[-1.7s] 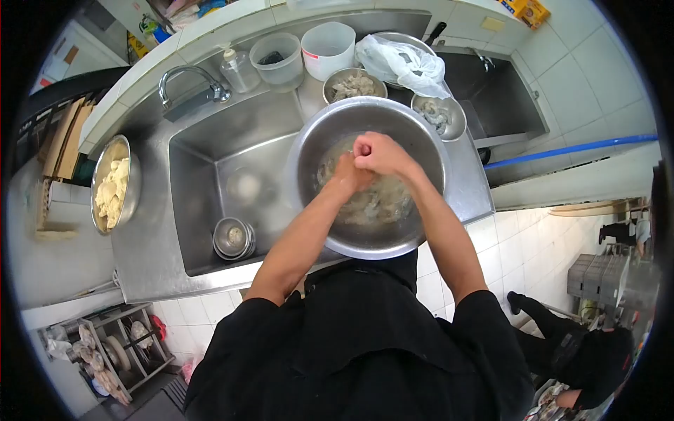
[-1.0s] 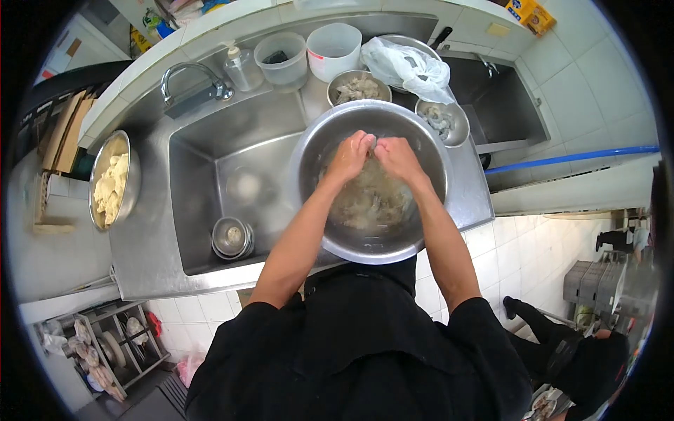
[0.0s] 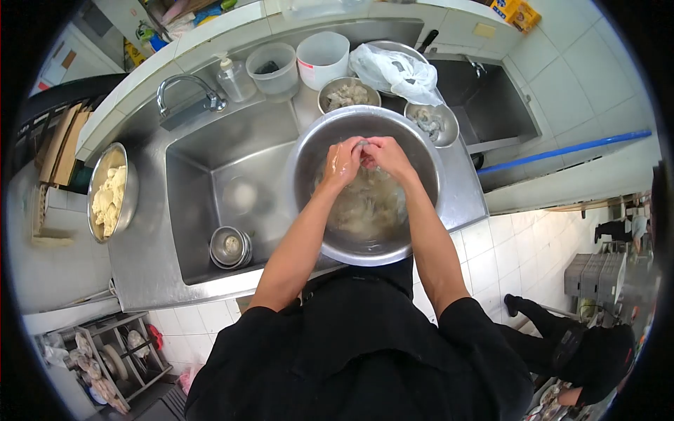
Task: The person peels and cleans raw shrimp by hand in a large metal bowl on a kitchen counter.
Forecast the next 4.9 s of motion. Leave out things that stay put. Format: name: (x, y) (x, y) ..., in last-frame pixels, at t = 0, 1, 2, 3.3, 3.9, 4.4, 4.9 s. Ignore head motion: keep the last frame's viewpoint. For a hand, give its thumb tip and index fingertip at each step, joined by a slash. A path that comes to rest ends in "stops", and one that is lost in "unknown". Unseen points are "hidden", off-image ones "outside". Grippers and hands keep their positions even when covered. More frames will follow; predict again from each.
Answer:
raw grey shrimp: (363, 143) (368, 141) (373, 139) (375, 139) (374, 135) (427, 113) hidden
left hand: (360, 147)/(363, 146) (365, 141)/(368, 133) (368, 141)/(371, 134) (366, 143)/(364, 139) (369, 137)/(374, 144) (365, 89)/(366, 87) (361, 155)/(362, 153)
right hand: (366, 150)/(359, 150) (374, 140)/(369, 132) (374, 140)/(368, 133) (371, 142)/(370, 140) (384, 98)/(385, 75) (429, 106)/(427, 96) (377, 172)/(377, 173)

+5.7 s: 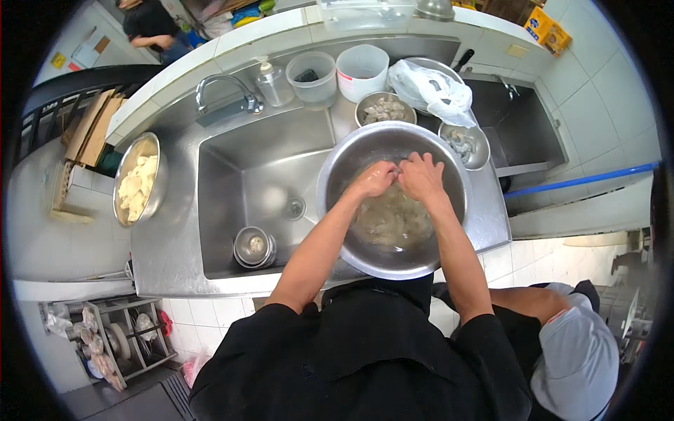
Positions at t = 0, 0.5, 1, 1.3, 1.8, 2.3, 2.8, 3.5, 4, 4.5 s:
raw grey shrimp: (397, 172) (385, 161) hidden hidden hidden hidden (422, 185) (439, 193) (445, 190) (453, 155)
left hand: (396, 174)/(395, 174) (384, 162)/(384, 160) (386, 182)/(385, 177) (392, 171)/(395, 167) (395, 170)/(392, 166) (392, 166)/(388, 162) (423, 182)/(418, 178) (444, 194)/(440, 194) (449, 194)/(449, 195) (456, 156)/(454, 162)
right hand: (401, 176)/(401, 166) (401, 141)/(402, 142) (397, 177)/(400, 175) (390, 173)/(390, 172) (390, 165)/(391, 164) (393, 160)/(393, 164) (430, 173)/(427, 177) (438, 193)/(431, 196) (455, 71)/(452, 70) (457, 146)/(445, 141)

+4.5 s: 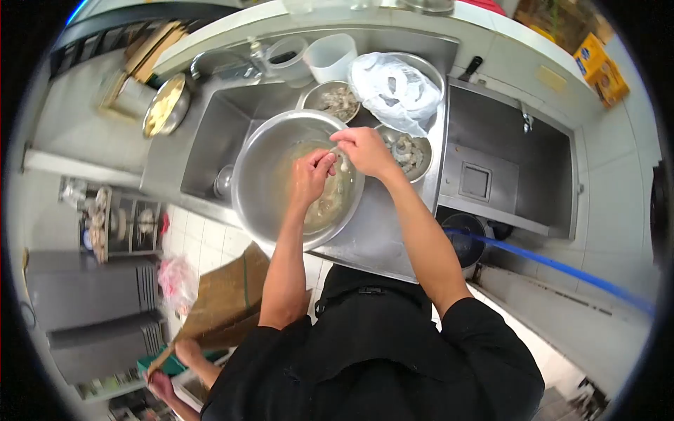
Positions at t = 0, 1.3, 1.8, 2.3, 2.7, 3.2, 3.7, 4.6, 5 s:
raw grey shrimp: hidden hidden (300, 143) (308, 151) (311, 153) (306, 143) stops
left hand: (330, 155)/(335, 160) (293, 156)/(299, 155) (300, 141)/(304, 142) (307, 150)/(307, 152) (304, 157)/(310, 154) (300, 144)/(304, 139) (298, 141)/(301, 136) stops
right hand: (342, 145)/(334, 138) (313, 174)/(318, 169) (301, 149)/(305, 140) (305, 100)/(309, 95) (307, 154)/(307, 153) (313, 141)/(307, 137) stops

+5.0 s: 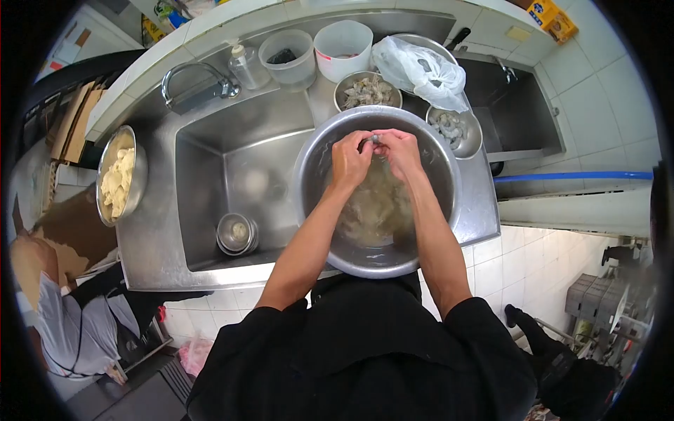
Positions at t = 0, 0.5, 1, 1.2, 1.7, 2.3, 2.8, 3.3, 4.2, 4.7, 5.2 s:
raw grey shrimp: (375, 139) (370, 132) (370, 130) (367, 133) (391, 136) hidden hidden hidden hidden hidden hidden
raw grey shrimp: hidden hidden hidden hidden hidden hidden (394, 155) (371, 142) (375, 144) (382, 137) (372, 134)
left hand: (369, 142)/(370, 135) (366, 133)/(366, 127) (365, 136)/(367, 145) (362, 137)/(368, 143) (382, 138)/(381, 146) (394, 126)/(394, 121) (385, 145)/(393, 151) (362, 140)/(363, 137) (374, 146)/(378, 136) (375, 139)/(376, 129) (366, 137)/(365, 136)
right hand: (379, 136)/(373, 134) (379, 138)/(375, 131) (386, 106)/(385, 104) (382, 77)/(379, 68) (398, 146)/(390, 134) (424, 149)/(424, 139) (394, 165)/(389, 156) (381, 151)/(384, 155) (379, 142)/(372, 139) (388, 136)/(379, 127) (379, 134)/(379, 132)

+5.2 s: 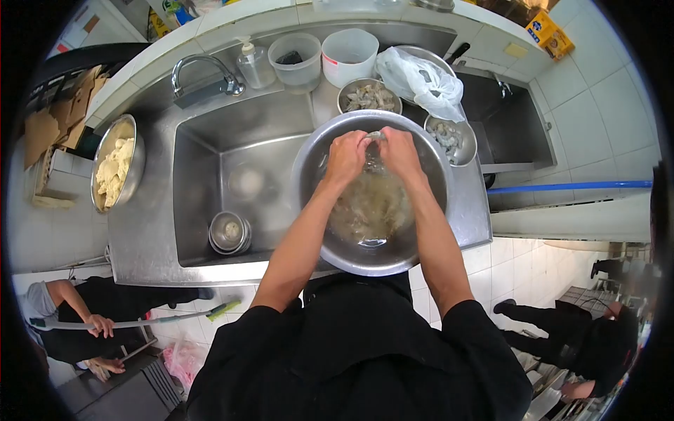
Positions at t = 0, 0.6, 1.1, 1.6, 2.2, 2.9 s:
left hand: (368, 139)/(367, 138) (371, 126)/(371, 135) (391, 101)/(386, 93) (380, 150)/(382, 152) (374, 141)/(370, 154) (356, 163)/(354, 160)
right hand: (380, 137)/(380, 135) (381, 138)/(369, 118) (408, 150)/(404, 136) (385, 155)/(383, 148) (381, 143)/(387, 149) (388, 142)/(385, 129)

